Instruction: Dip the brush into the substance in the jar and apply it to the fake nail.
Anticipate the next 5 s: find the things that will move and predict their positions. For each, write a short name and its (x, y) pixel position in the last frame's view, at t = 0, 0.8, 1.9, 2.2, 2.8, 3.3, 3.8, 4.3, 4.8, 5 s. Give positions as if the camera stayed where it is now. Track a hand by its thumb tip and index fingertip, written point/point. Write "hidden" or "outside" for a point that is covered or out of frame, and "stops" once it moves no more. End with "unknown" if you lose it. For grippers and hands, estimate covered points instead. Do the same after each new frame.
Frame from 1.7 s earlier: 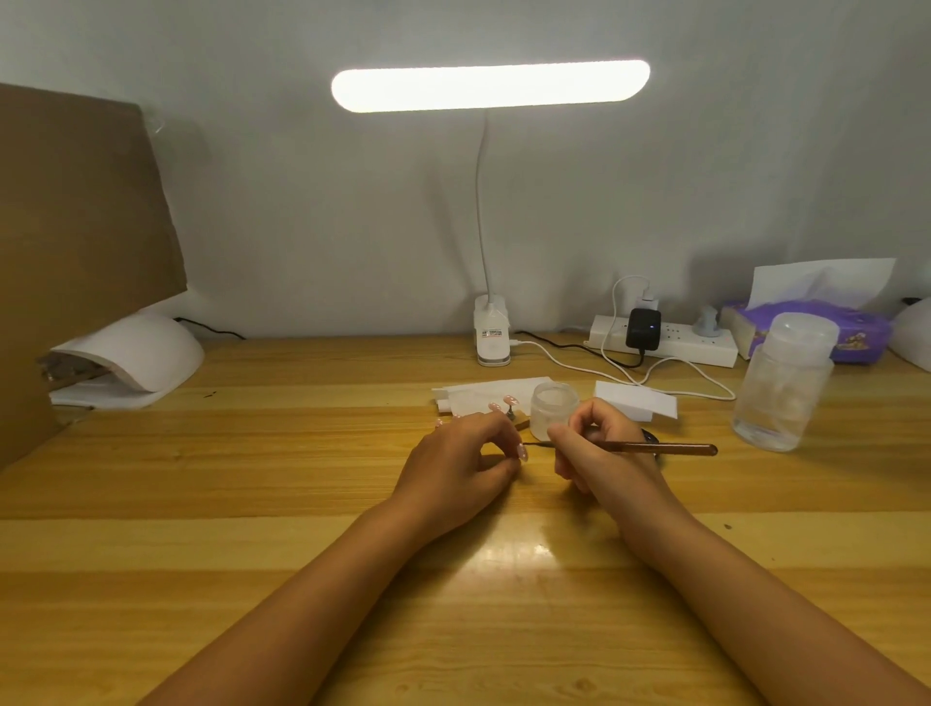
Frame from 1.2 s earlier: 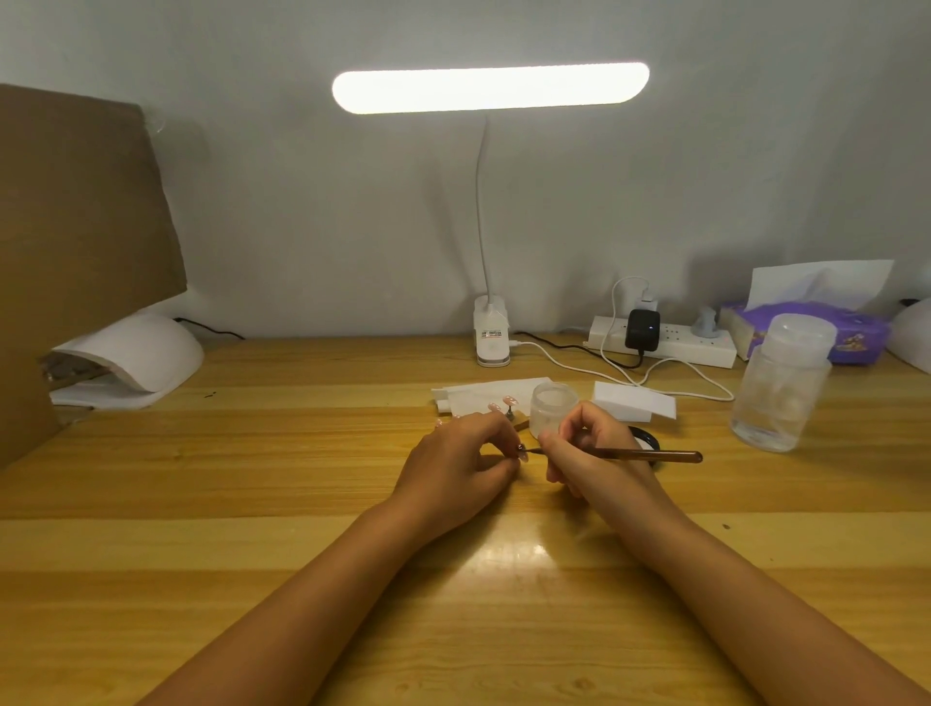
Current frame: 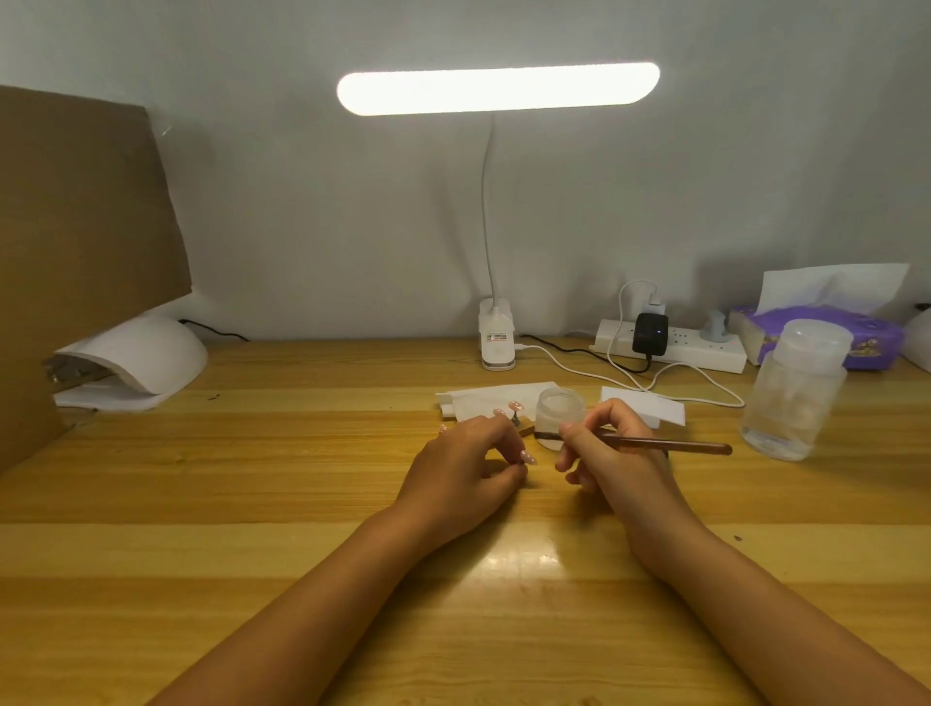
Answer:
wooden nail stand base: (525, 429) (525, 429) (525, 429) (525, 429) (525, 429) (489, 440) (492, 447) (503, 447) hidden hidden
fake nail on metal peg: (525, 457) (525, 459) (521, 454) (493, 414) (478, 422) (473, 426) (473, 426) hidden hidden hidden
fake nail on metal peg: (496, 417) (496, 417) (496, 417) (496, 417) (496, 417) (496, 417) (496, 417) (511, 435) (525, 453) (525, 451)
left hand: (525, 467)/(524, 459) (525, 469)/(523, 461) (524, 464)/(527, 459) (495, 420)/(491, 415) (482, 425)/(483, 421) (487, 437)/(477, 413) (496, 425)/(488, 409) (492, 433)/(493, 428) (518, 456)/(524, 451) (519, 452)/(530, 430)
right hand: (558, 421)/(568, 431) (548, 437)/(560, 450) (572, 401)/(575, 418) (573, 401)/(569, 421) (568, 409)/(559, 431) (571, 410)/(561, 432) (573, 399)/(563, 424) (581, 398)/(583, 407) (589, 413)/(594, 412) (587, 415)/(591, 417)

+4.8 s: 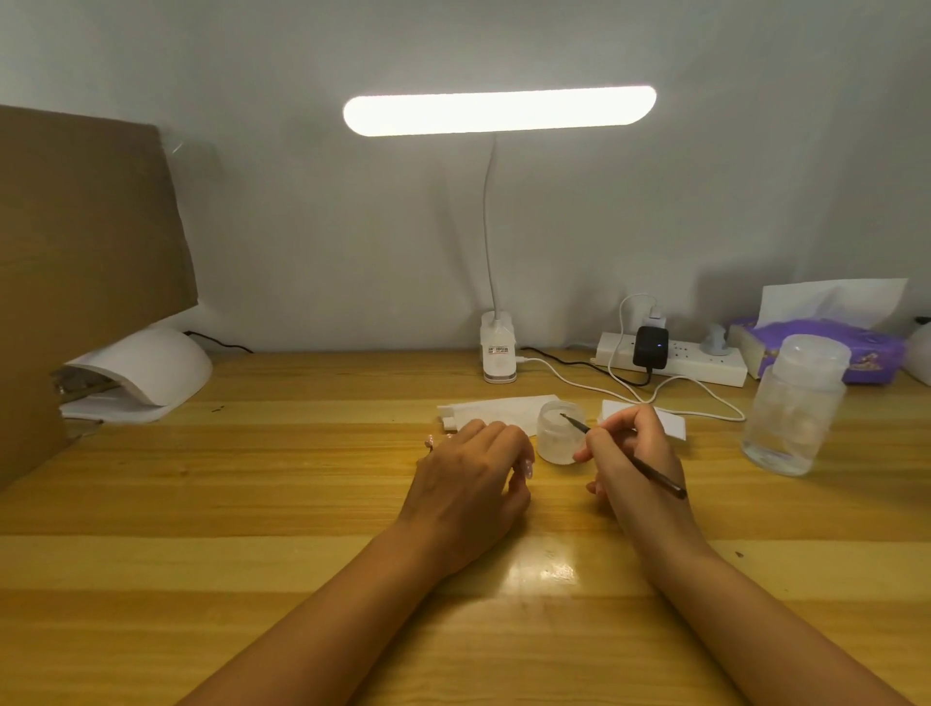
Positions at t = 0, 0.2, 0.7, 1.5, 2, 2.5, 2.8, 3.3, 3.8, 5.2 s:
brown nail brush: (626, 454) (624, 455) (616, 462) (611, 460) (609, 455) (638, 468) (632, 468) (617, 476) stops
left hand: (520, 470)/(526, 464) (521, 466)/(531, 444) (523, 463)/(543, 414) (527, 468)/(550, 413) (524, 475)/(528, 462) (523, 477)/(525, 472) stops
right hand: (590, 427)/(595, 426) (588, 429)/(593, 431) (574, 442)/(584, 438) (570, 435)/(582, 436) (580, 421)/(585, 423) (557, 430)/(566, 435) (554, 445)/(566, 454) (538, 449)/(550, 461) (541, 468)/(553, 470) (535, 467)/(549, 468)

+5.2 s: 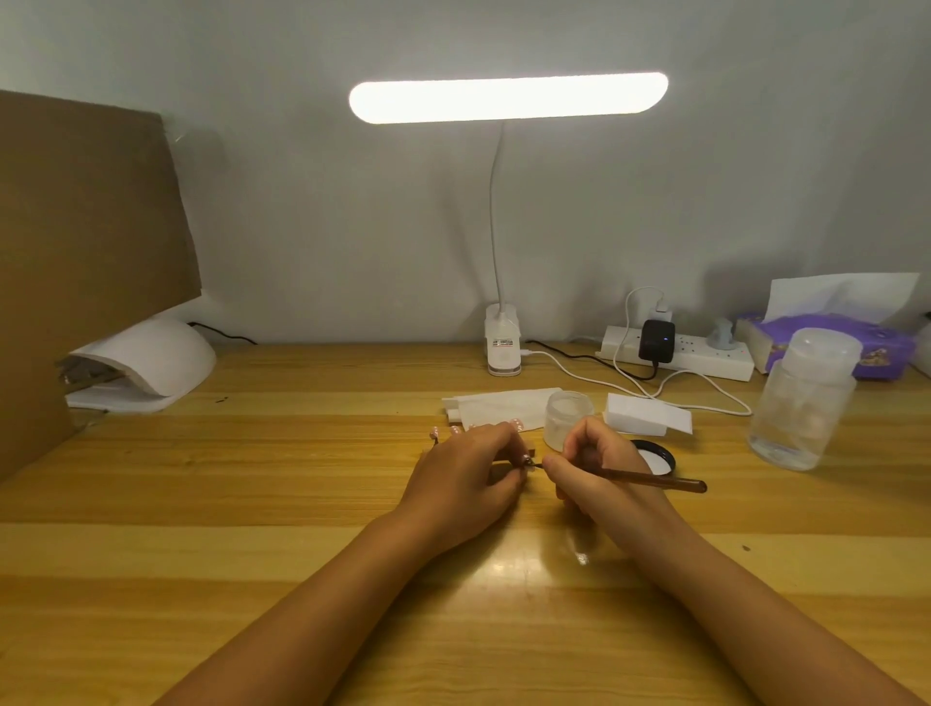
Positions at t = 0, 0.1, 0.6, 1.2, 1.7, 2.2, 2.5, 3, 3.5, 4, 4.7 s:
brown nail brush: (618, 475) (620, 474) (624, 471) (621, 471) (638, 454) (628, 444) (620, 451) (628, 447) (628, 448) (634, 448) (622, 455)
right hand: (540, 459)/(555, 460) (542, 462)/(557, 461) (542, 447)/(554, 452) (543, 464)/(559, 463) (563, 437)/(566, 426) (552, 435)/(561, 450) (548, 447)/(559, 453) (563, 448)/(574, 450) (553, 448)/(565, 451) (566, 443)/(576, 444) (550, 450)/(561, 449)

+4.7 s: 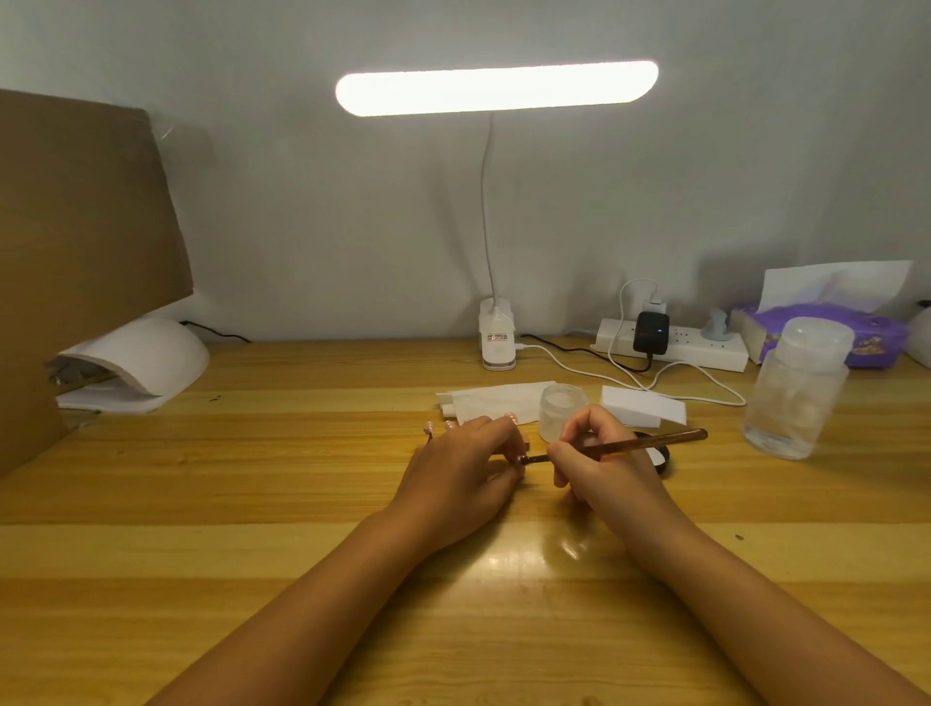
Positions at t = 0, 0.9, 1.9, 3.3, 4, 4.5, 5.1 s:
brown nail brush: (615, 447) (619, 444) (634, 439) (623, 459) (619, 456) (618, 453) (634, 449)
right hand: (544, 444)/(554, 442) (544, 437)/(556, 443) (560, 433)/(567, 437) (547, 457)/(550, 451) (541, 454)/(544, 448) (540, 447)/(543, 443) (556, 439)/(556, 441)

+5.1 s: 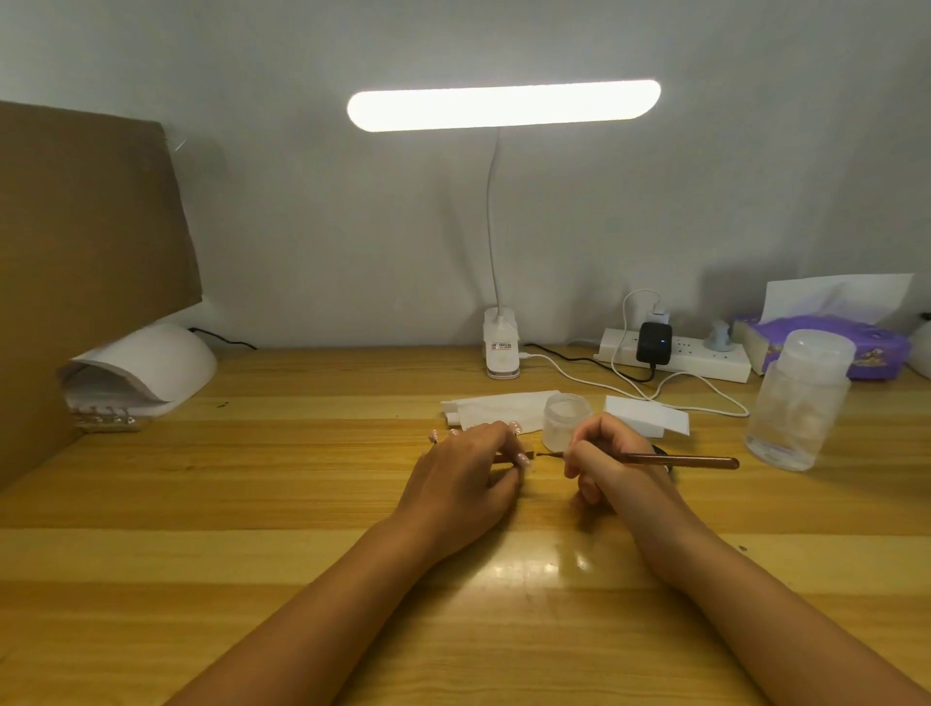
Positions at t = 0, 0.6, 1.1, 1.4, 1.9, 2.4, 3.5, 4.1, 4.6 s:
brown nail brush: (637, 459) (635, 458) (632, 459) (630, 459) (629, 459) (626, 456) (625, 457) (652, 449) (623, 439)
wooden nail stand base: hidden (504, 456) (504, 456) (505, 454) (438, 462) stops
fake nail on metal peg: (521, 460) (495, 432) stops
fake nail on metal peg: (515, 426) (515, 426) (515, 426) (515, 426) (515, 426) (515, 426) (522, 435) (533, 440) (566, 476)
left hand: (522, 464)/(524, 458) (497, 432)/(494, 427) (503, 434)/(486, 424) (501, 434)/(490, 426) (497, 436)/(492, 432) (513, 436)/(499, 412) (523, 438)/(517, 430) (524, 440)/(522, 441) (566, 474)/(571, 470)
right hand: (560, 448)/(560, 450) (558, 449)/(556, 452) (556, 448)/(554, 452) (557, 450)/(554, 454) (556, 449)/(553, 454) (554, 441)/(559, 445) (558, 428)/(560, 431) (587, 422)/(587, 422) (594, 424)/(587, 410)

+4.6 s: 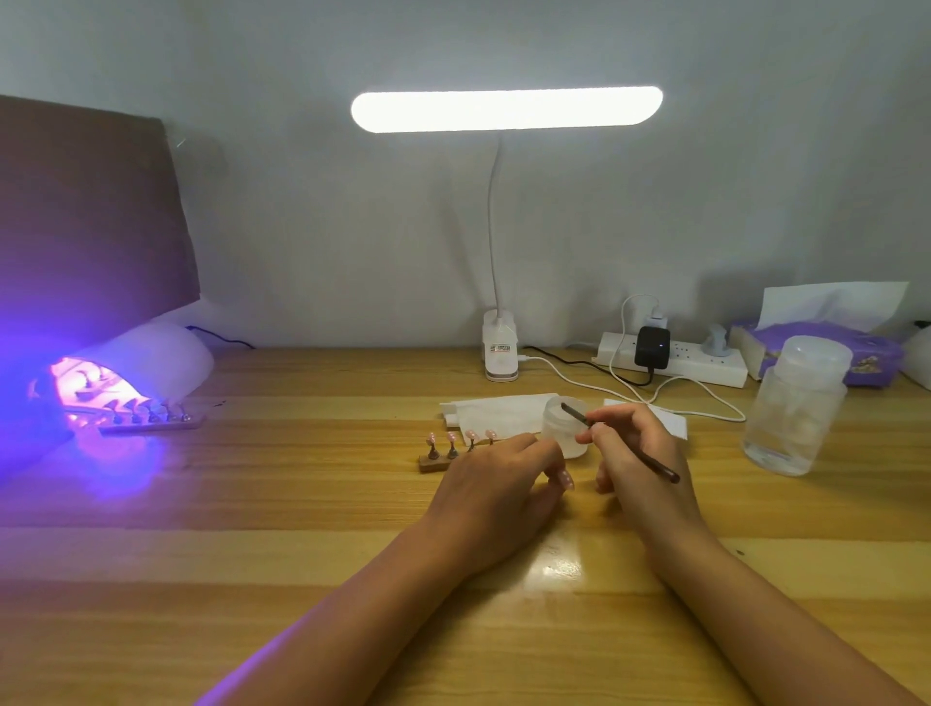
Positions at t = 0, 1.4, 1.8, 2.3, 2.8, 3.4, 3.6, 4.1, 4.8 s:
brown nail brush: (621, 443) (611, 447) (608, 444) (649, 455) (673, 450) (658, 455) (653, 458) stops
left hand: (564, 478)/(569, 474) (561, 480)/(562, 473) (559, 479)/(562, 472) (554, 480)/(556, 476) (554, 478)/(559, 474) (551, 474)/(554, 475) stops
right hand: (592, 428)/(586, 414) (581, 432)/(585, 425) (583, 425)/(585, 416) (582, 418)/(585, 426) (599, 436)/(579, 440) (573, 445)/(591, 452) (570, 441)/(587, 455) (567, 456)/(584, 464) (566, 436)/(581, 454)

